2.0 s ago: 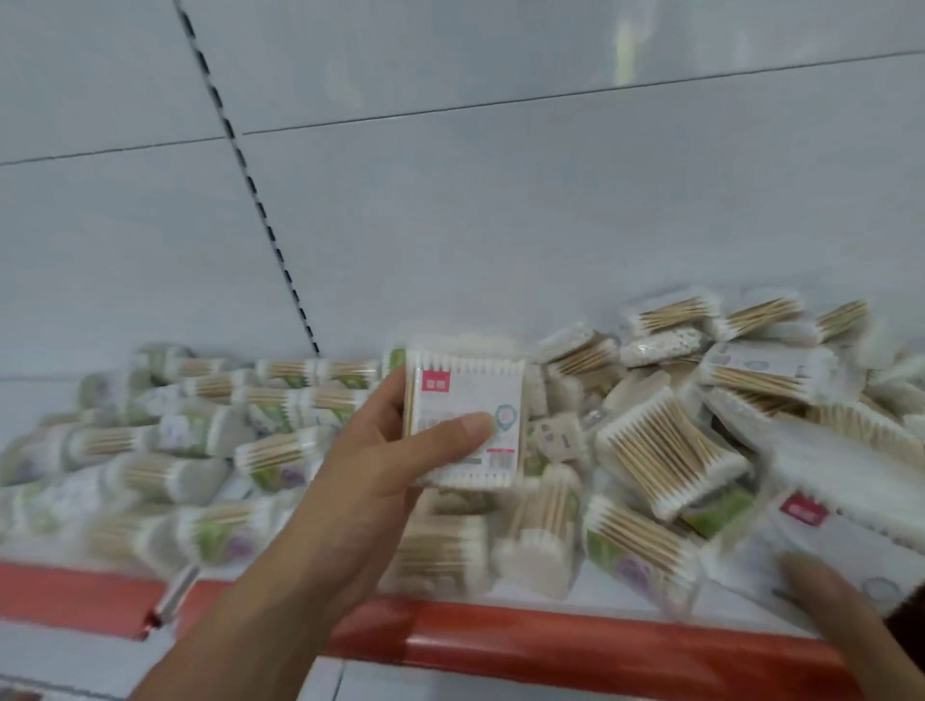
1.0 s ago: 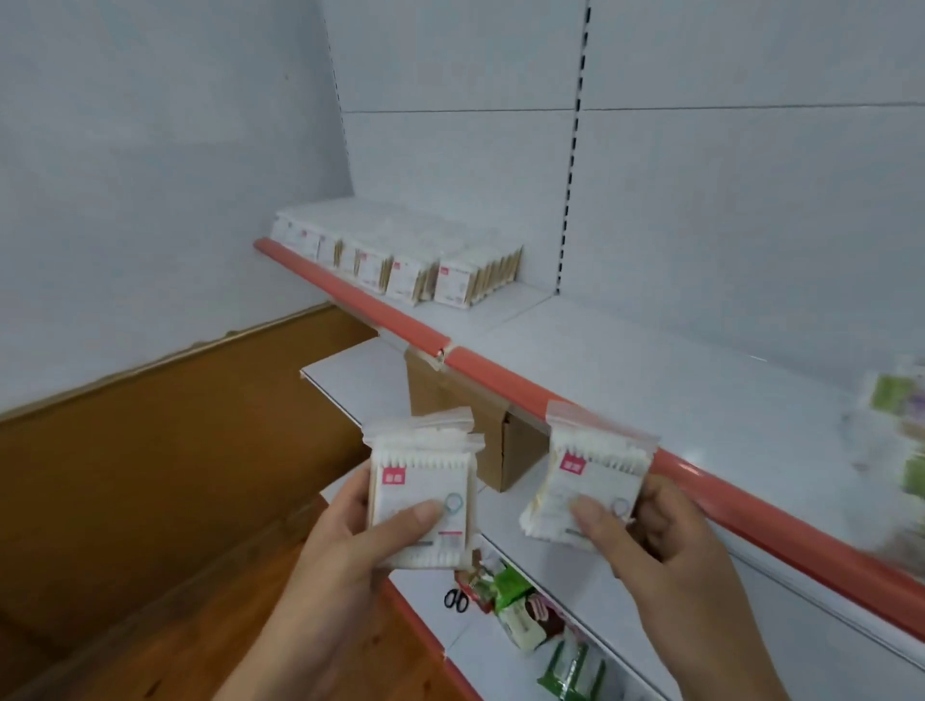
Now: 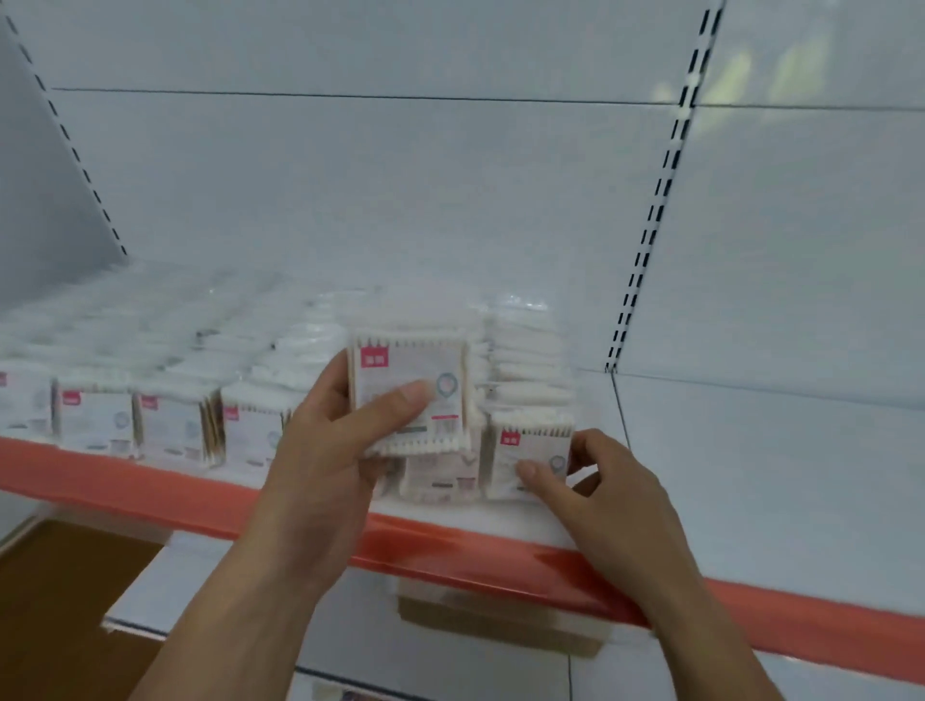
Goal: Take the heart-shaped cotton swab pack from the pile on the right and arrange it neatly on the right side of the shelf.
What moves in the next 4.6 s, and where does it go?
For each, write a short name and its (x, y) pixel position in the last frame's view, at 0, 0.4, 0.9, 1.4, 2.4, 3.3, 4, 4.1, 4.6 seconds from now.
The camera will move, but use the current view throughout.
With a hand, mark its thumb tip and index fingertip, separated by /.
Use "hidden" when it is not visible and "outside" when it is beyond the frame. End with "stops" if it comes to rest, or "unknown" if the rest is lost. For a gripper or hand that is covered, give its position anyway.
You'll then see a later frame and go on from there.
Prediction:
flat cotton swab bag with red logo: (409, 393) (397, 395) (490, 456) (595, 480) (522, 467) (522, 467) (522, 467) (522, 467) hidden
flat cotton swab bag with red logo: (528, 458) (523, 447) (517, 446) (508, 445) hidden hidden hidden hidden hidden
flat cotton swab bag with red logo: hidden hidden hidden (303, 463) (314, 443) (601, 324) (596, 319) (596, 319) hidden
left hand: (422, 401)/(423, 356) (414, 406)/(432, 360) (535, 490)/(534, 412) (440, 459)/(463, 423) (454, 439)/(488, 409) (579, 359)/(548, 322) (616, 360)/(601, 319) (676, 391)/(666, 347) outside
right hand: (523, 459)/(546, 458) (504, 449)/(541, 447) (526, 456)/(539, 447) (648, 481)/(649, 479) (562, 455)/(585, 436) (614, 343)/(626, 343) (659, 370)/(661, 373) (705, 380)/(709, 390) outside

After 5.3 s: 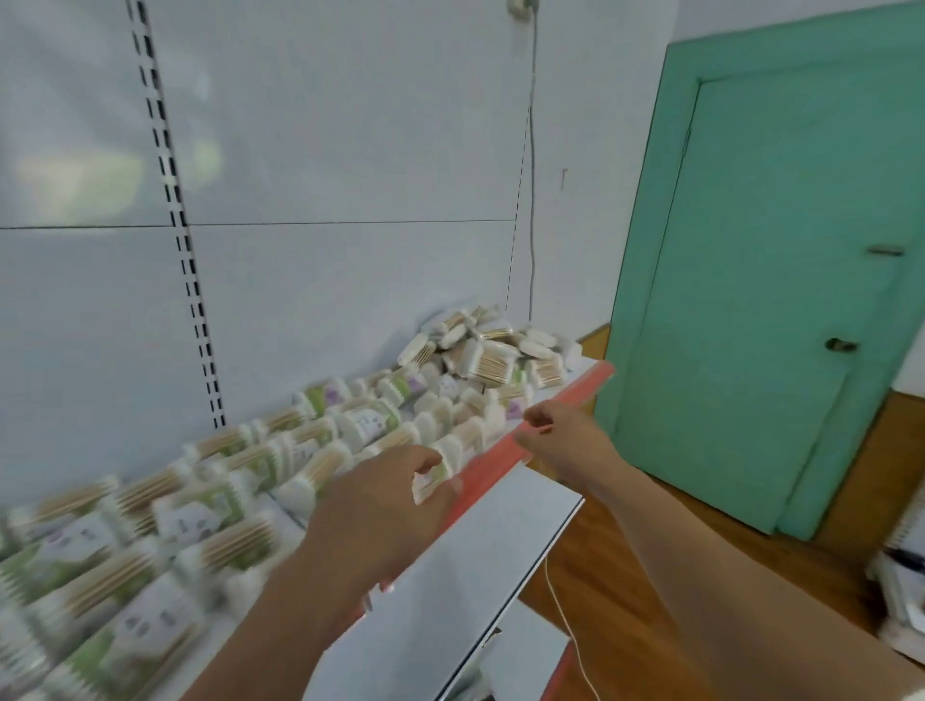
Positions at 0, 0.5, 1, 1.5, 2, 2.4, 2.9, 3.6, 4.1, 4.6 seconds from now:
flat cotton swab bag with red logo: (491, 361) (481, 349) (505, 327) (519, 335) (516, 341) (529, 333) (535, 323) hidden hidden hidden
flat cotton swab bag with red logo: hidden hidden hidden (548, 328) (546, 332) (559, 318) (559, 316) (518, 323) (503, 324) (263, 604)
flat cotton swab bag with red logo: hidden hidden hidden hidden hidden hidden hidden (540, 326) (555, 302) (427, 465)
left hand: (461, 471)/(445, 448) (478, 381)/(462, 369) (500, 344)/(488, 335) (521, 333)/(506, 328) (517, 340)/(501, 333) (527, 331)/(515, 325) (546, 322)/(522, 318) (533, 331)/(510, 317) (526, 331)/(492, 322) (319, 607)/(226, 603)
right hand: (512, 425)/(521, 409) (481, 366)/(488, 353) (509, 329)/(496, 337) (545, 333)/(542, 315) (544, 333)/(537, 323) (570, 323)/(569, 312) (565, 327)/(566, 312) (541, 331)/(530, 313) (556, 302)/(554, 295) (445, 463)/(423, 462)

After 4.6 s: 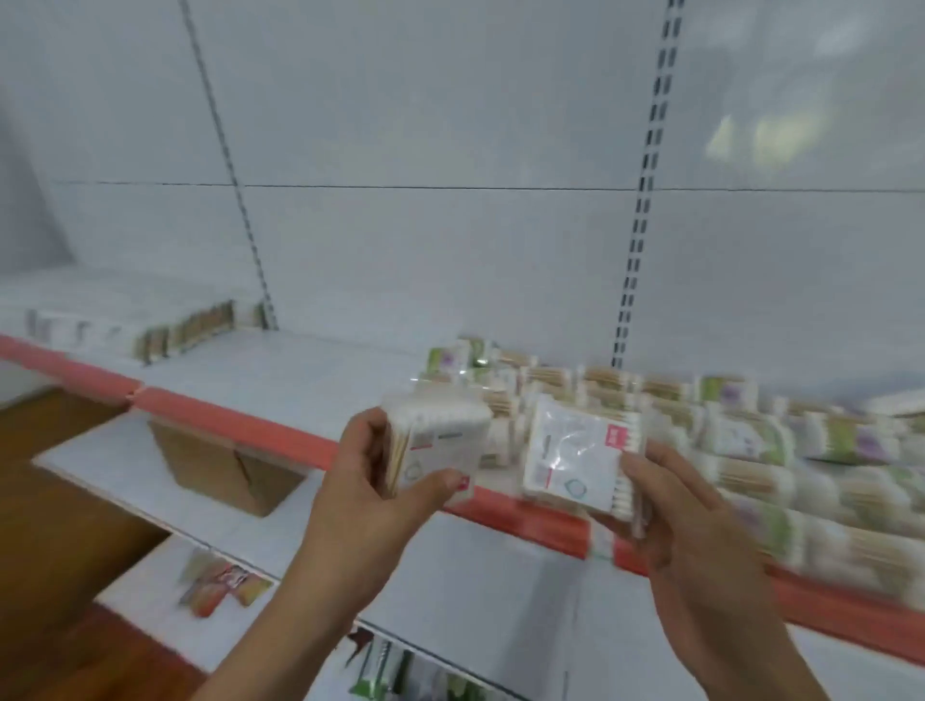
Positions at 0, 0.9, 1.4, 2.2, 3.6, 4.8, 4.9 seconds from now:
flat cotton swab bag with red logo: hidden hidden hidden hidden (133, 264) (157, 280) (159, 279)
flat cotton swab bag with red logo: (437, 445) (54, 391) (83, 293) (114, 268) (206, 291) (150, 308) (150, 308)
flat cotton swab bag with red logo: (582, 457) (136, 375) (151, 316) (207, 314) (182, 308) hidden hidden
left hand: (461, 481)/(423, 427) (54, 400)/(47, 373) (74, 299)/(93, 286) (101, 275)/(129, 264) (135, 256)/(141, 257) (150, 273)/(156, 272) (152, 275)/(159, 272)
right hand: (608, 474)/(609, 465) (163, 369)/(157, 359) (174, 314)/(170, 305) (212, 312)/(221, 303) (202, 299)/(211, 288) (150, 285)/(173, 285) (152, 284)/(174, 280)

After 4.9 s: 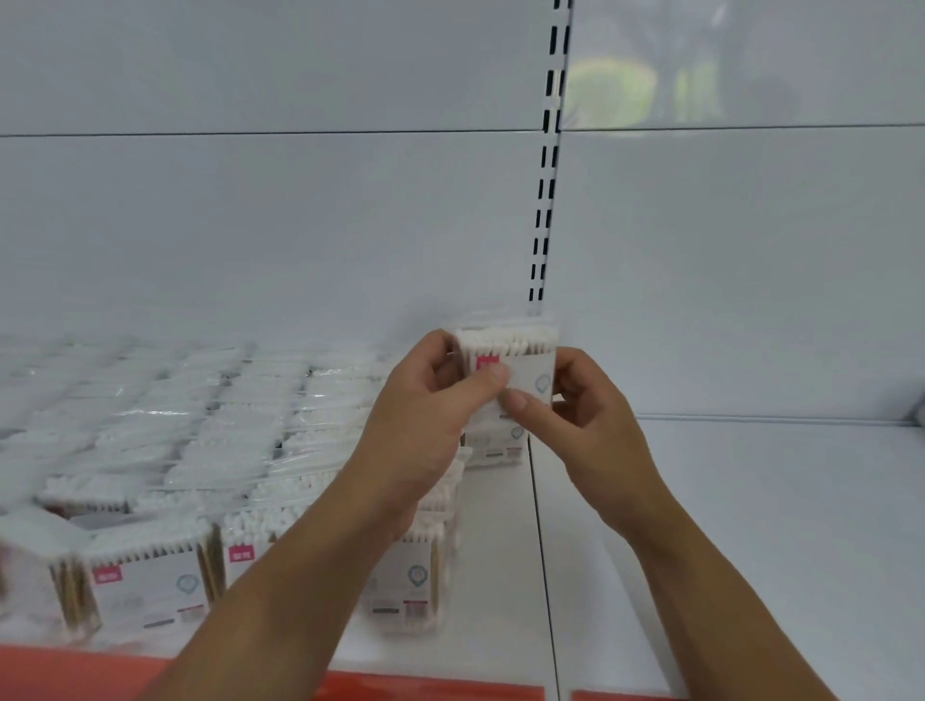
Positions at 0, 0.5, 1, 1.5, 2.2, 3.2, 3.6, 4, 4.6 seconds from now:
flat cotton swab bag with red logo: (509, 373) (512, 426) (503, 446) hidden hidden hidden hidden hidden hidden
left hand: (502, 367)/(508, 357) (487, 418)/(455, 370) (484, 416)/(453, 366) (579, 438)/(547, 382) unknown
right hand: (506, 391)/(512, 365) (512, 435)/(533, 419) (505, 450)/(521, 439) (644, 470)/(663, 436) unknown

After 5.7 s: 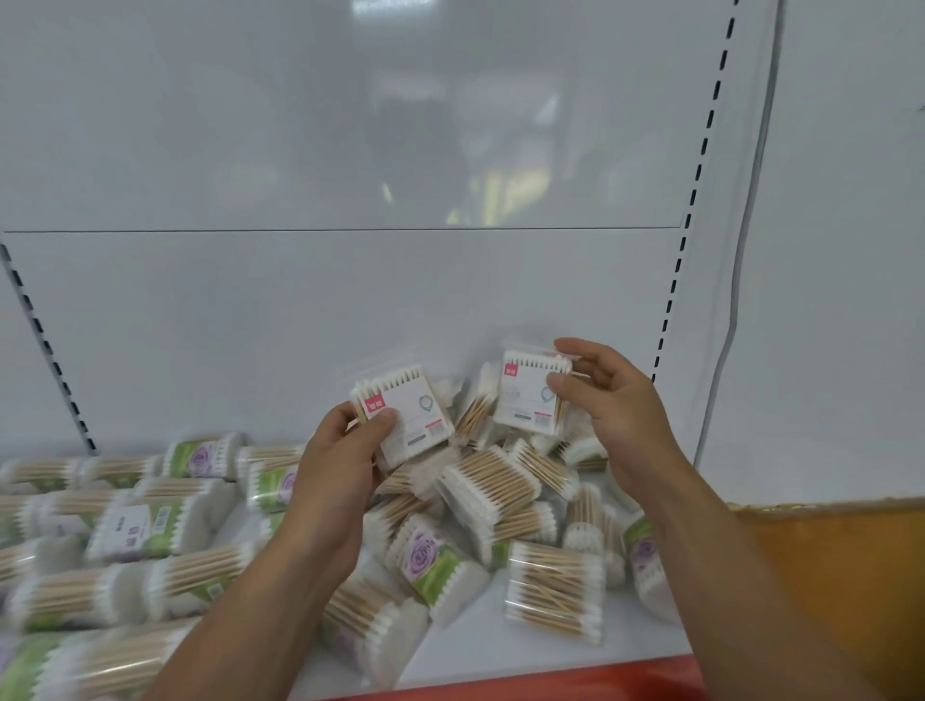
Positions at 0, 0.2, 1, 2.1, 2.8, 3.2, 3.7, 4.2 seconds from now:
flat cotton swab bag with red logo: (403, 413) (410, 385) (425, 380) outside hidden outside outside outside
flat cotton swab bag with red logo: (533, 390) (530, 381) (476, 396) outside hidden outside outside outside
flat cotton swab bag with red logo: hidden hidden (555, 429) outside outside outside outside outside
left hand: (391, 414)/(396, 404) (400, 389)/(400, 374) (476, 391)/(459, 373) unknown
right hand: (549, 380)/(552, 344) (555, 374)/(552, 338) (549, 422)/(570, 400) outside outside outside outside outside

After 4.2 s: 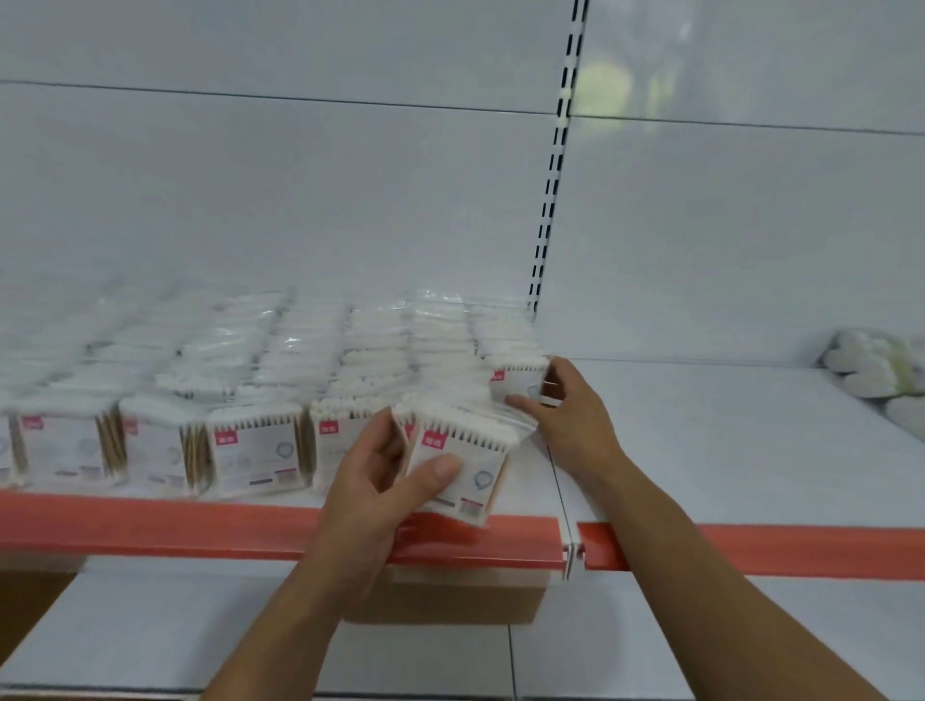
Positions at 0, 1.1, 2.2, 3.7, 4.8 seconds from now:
flat cotton swab bag with red logo: (406, 422) (393, 426) (438, 433) (513, 433) hidden
flat cotton swab bag with red logo: (458, 463) (519, 436) (534, 415) hidden hidden
flat cotton swab bag with red logo: (517, 382) (492, 389) hidden hidden hidden
left hand: (453, 465)/(441, 414) (371, 422)/(376, 399) (418, 418)/(428, 412) (452, 456)/(459, 367) outside
right hand: (507, 397)/(523, 365) (543, 438)/(550, 436) (555, 408)/(563, 397) (528, 414)/(542, 406) outside

